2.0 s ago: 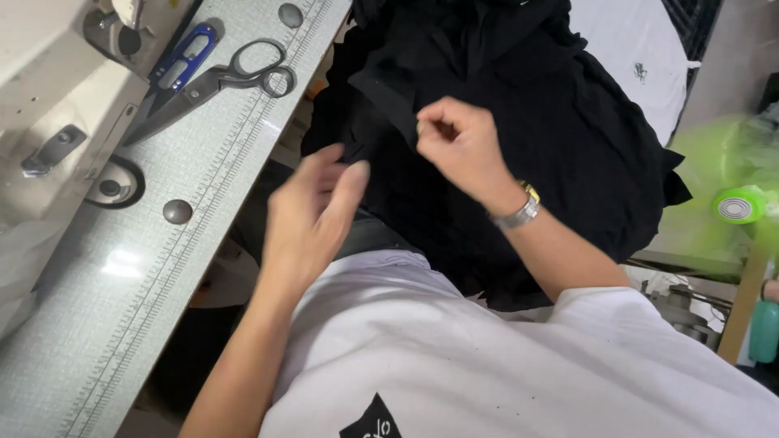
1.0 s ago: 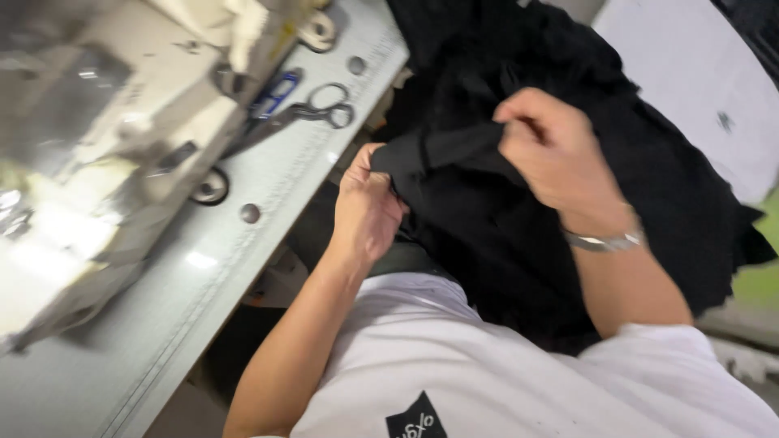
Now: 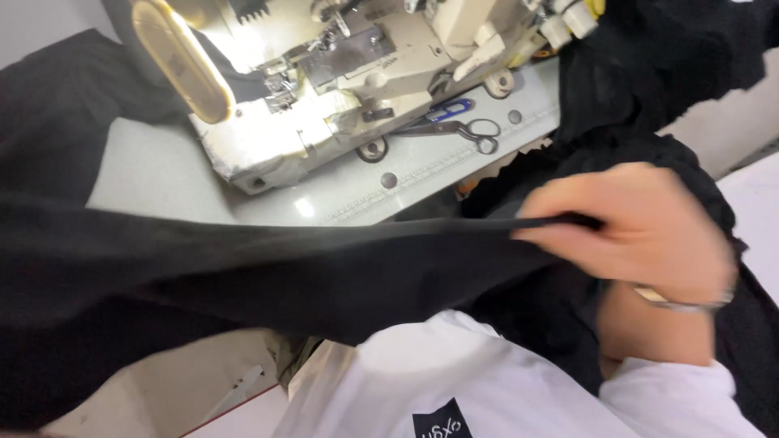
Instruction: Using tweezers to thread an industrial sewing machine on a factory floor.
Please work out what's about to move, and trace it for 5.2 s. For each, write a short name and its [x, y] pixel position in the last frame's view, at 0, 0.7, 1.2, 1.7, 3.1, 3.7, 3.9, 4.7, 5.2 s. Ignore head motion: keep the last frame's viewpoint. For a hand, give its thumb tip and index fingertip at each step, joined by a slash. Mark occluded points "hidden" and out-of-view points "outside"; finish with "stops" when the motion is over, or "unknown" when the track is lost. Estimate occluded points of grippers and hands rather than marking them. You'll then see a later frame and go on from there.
black T-shirt: [292, 280] [320, 184] [348, 161] [351, 155] [364, 160] [374, 148] [371, 141] [358, 103] [389, 161]
left hand: [165, 364]/[111, 275] [273, 168]/[267, 165] [257, 132]/[266, 108] [250, 93]/[247, 77] [337, 175]/[303, 135] [296, 161]/[311, 121] [300, 166]/[310, 123] [279, 159]/[312, 125] [263, 149]/[287, 110]
right hand: [528, 235]/[522, 230] [322, 130]/[332, 129] [347, 88]/[363, 99] [350, 75]/[369, 85] [434, 179]/[433, 169] [436, 176]/[413, 167] [426, 148]/[420, 150] [367, 90]/[365, 45] [379, 50]/[381, 59]

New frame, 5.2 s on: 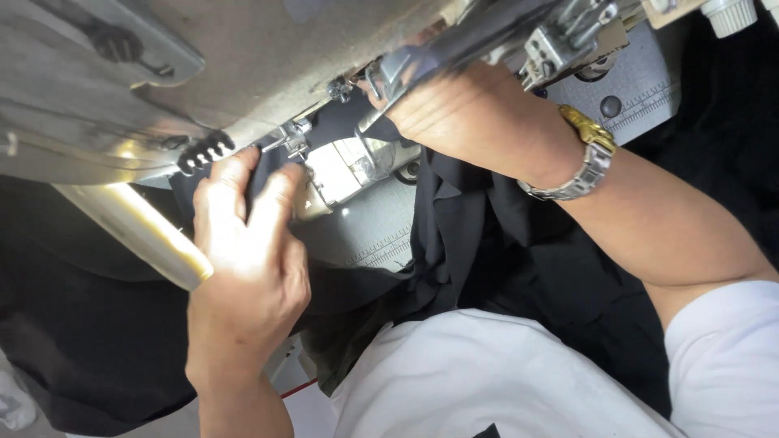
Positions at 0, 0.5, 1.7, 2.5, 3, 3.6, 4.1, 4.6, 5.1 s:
black T-shirt: [426, 231] [324, 247] [288, 261] [344, 294] [347, 182] [357, 173] [356, 173] [348, 180] [329, 200]
left hand: [259, 222]/[284, 166] [169, 138]/[166, 163] [193, 272]/[147, 228] [299, 268]/[293, 276] [231, 141]/[240, 160] [247, 132]/[221, 130] [241, 128]/[218, 128] [235, 141]/[173, 131] [156, 240]/[129, 187]
right hand: [410, 49]/[413, 60] [421, 57]/[408, 36] [413, 210]/[444, 164] [410, 233]/[453, 194] [452, 35]/[403, 87] [446, 71]/[446, 94] [397, 82]/[435, 93] [389, 80]/[429, 83] [444, 225]/[444, 195]

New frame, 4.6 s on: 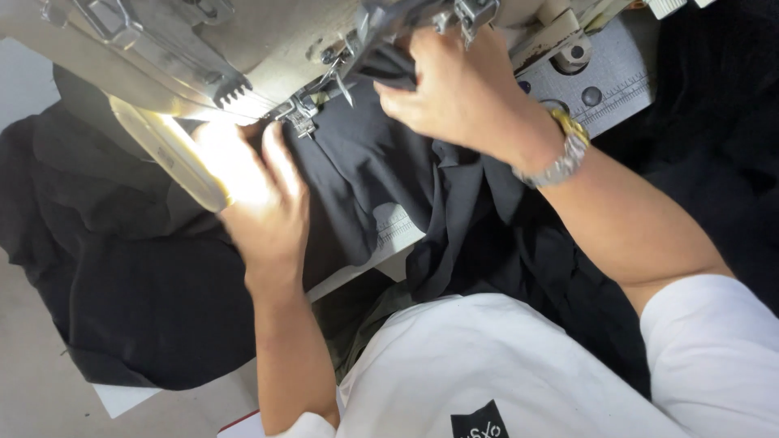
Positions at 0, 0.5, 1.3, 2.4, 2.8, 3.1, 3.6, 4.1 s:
black T-shirt: [359, 170] [343, 192] [394, 176] [389, 147] [386, 138] [382, 131] [356, 117] [297, 147]
left hand: [267, 140]/[220, 130] [198, 231]/[178, 187] [332, 198]/[318, 145] [300, 183]/[321, 149] [319, 209]/[324, 158] [303, 175]/[323, 149] [337, 195]/[329, 158] [350, 208]/[324, 156]
right hand: [391, 87]/[424, 87] [442, 209]/[442, 183] [478, 190]/[438, 163] [433, 120]/[429, 102] [424, 109]/[428, 82] [418, 102]/[420, 62] [413, 90]/[491, 95] [408, 73]/[439, 55]

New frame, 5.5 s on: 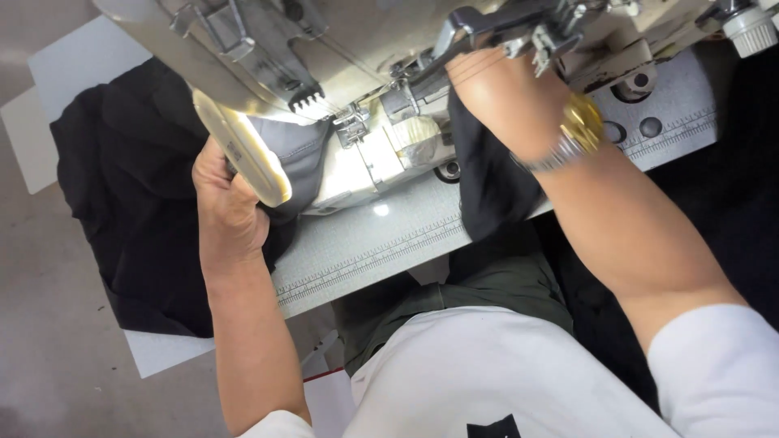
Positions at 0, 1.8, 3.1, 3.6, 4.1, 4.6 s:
black T-shirt: [286, 164] [290, 178] [270, 199] [241, 186] [261, 183] [171, 201]
metal tailor's scissors: [596, 134] [596, 134] [596, 134] [596, 134] [596, 134] [566, 133]
left hand: [256, 165]/[265, 151] [256, 180]/[257, 136] [236, 188]/[226, 152] [201, 224]/[221, 228] [222, 131]/[236, 152] [235, 66]/[217, 105]

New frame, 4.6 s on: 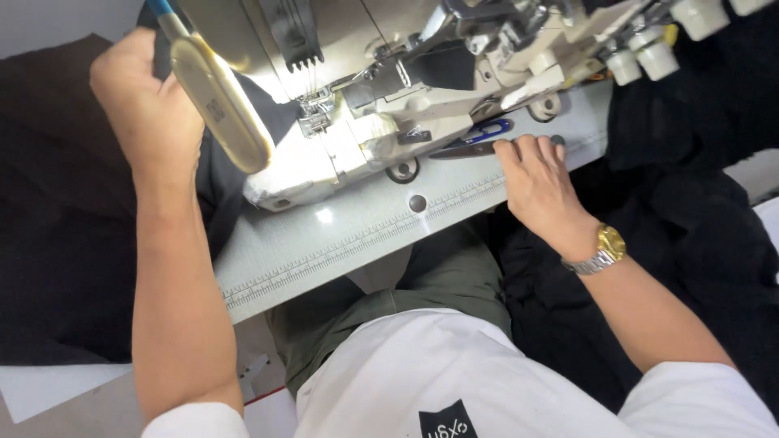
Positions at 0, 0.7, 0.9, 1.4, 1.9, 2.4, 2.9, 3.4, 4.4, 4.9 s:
black T-shirt: [97, 195] [103, 182] [110, 187] [99, 189] [112, 198] [108, 206] [105, 213] stops
metal tailor's scissors: [499, 147] [469, 216] [358, 265] [276, 223] [280, 223] [466, 196] [470, 161] [464, 170] stops
left hand: [187, 56]/[166, 93] outside [5, 175]/outside outside [19, 217]/[34, 251] unknown
right hand: [527, 171]/[503, 152] [492, 239]/[471, 230] [414, 306]/[350, 251] [278, 231]/[242, 218] [279, 271]/[257, 224] [484, 227]/[482, 195] [513, 174]/[512, 161] [718, 39]/[715, 23] [637, 59]/[641, 60] outside

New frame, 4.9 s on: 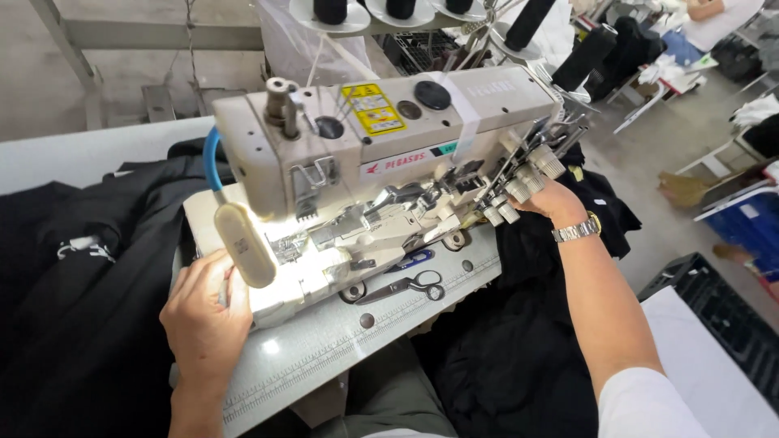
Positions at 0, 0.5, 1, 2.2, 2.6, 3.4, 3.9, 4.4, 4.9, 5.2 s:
red-handled tweezers: hidden hidden [547, 182] [311, 279] [310, 272] [301, 264] [309, 294] [295, 266] [294, 294] [302, 278]
left hand: [226, 271]/[237, 263] [232, 268]/[234, 272] [322, 317]/[324, 303] [311, 272]/[302, 251] [312, 266]/[298, 247] [284, 249]/[270, 264] [285, 243]/[260, 255] [284, 249]/[264, 253] [274, 244]/[264, 251] [283, 250]/[273, 249]
right hand: [502, 176]/[495, 125] [487, 179]/[494, 152] [565, 182]/[562, 181] [324, 295]/[311, 279] [322, 283]/[309, 272] [311, 279]/[302, 261] [306, 276]/[306, 285] [291, 301]/[295, 267] [295, 277]/[282, 262] [290, 297]/[291, 279]

